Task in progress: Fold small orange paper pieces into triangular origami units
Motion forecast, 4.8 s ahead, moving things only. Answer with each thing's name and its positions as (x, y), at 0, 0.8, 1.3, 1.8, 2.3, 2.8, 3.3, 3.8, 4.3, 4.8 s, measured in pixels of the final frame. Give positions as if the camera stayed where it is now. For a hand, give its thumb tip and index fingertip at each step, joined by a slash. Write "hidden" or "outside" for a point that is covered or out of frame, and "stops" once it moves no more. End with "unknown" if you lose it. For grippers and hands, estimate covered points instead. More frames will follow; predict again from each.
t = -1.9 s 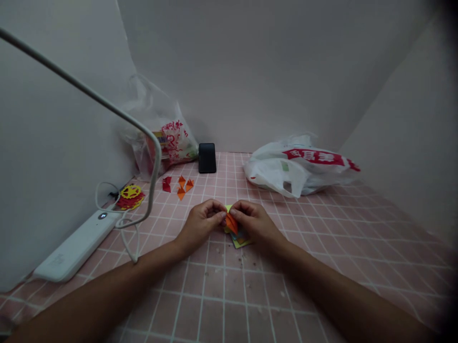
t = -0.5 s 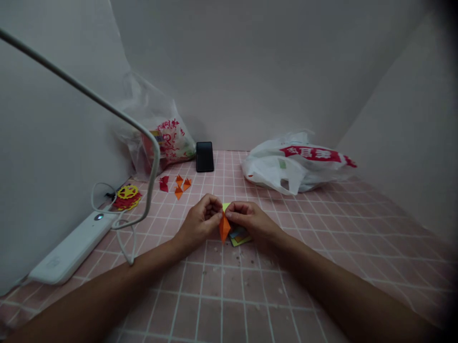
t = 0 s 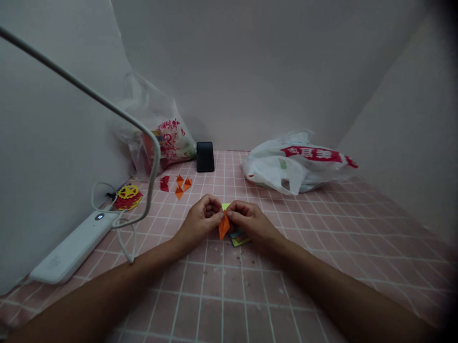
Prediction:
folded orange paper piece: (224, 225) (224, 225) (225, 223) (228, 216) stops
left hand: (226, 214)/(220, 209) (227, 215)/(224, 214) (224, 215)/(223, 217) (226, 215)/(224, 218) (228, 216)/(225, 220) (227, 216)/(224, 219) (226, 216)/(223, 220) (225, 218)/(222, 221) (232, 221)/(224, 208) (233, 216)/(226, 221)
right hand: (224, 214)/(230, 218) (226, 215)/(229, 220) (227, 213)/(227, 219) (231, 212)/(231, 217) (228, 211)/(228, 219) (228, 211)/(229, 219) (227, 211)/(228, 217) (227, 210)/(229, 219) stops

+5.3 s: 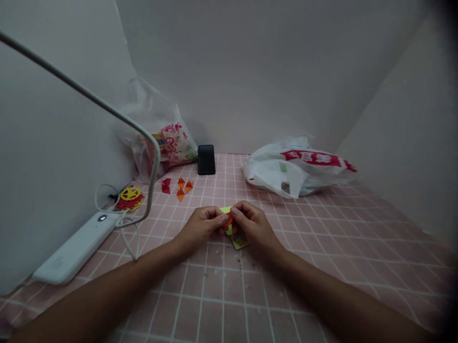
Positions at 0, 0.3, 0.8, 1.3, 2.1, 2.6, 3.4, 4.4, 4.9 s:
folded orange paper piece: (228, 219) (228, 220) (228, 219) (230, 211) (229, 203) (221, 216) (225, 203) (246, 187) (244, 187)
left hand: (232, 216)/(225, 225) (230, 213)/(228, 225) (233, 217)/(225, 224) (228, 211)/(222, 218) (220, 202)/(221, 213) (228, 211)/(224, 220) (228, 206)/(223, 217) (207, 159)/(200, 152) (214, 156)/(203, 145)
right hand: (229, 209)/(233, 218) (230, 210)/(234, 220) (228, 208)/(232, 218) (235, 201)/(238, 220) (237, 204)/(238, 213) (227, 211)/(230, 217) (226, 207)/(231, 219) (245, 188)/(248, 199) (244, 189)/(247, 199)

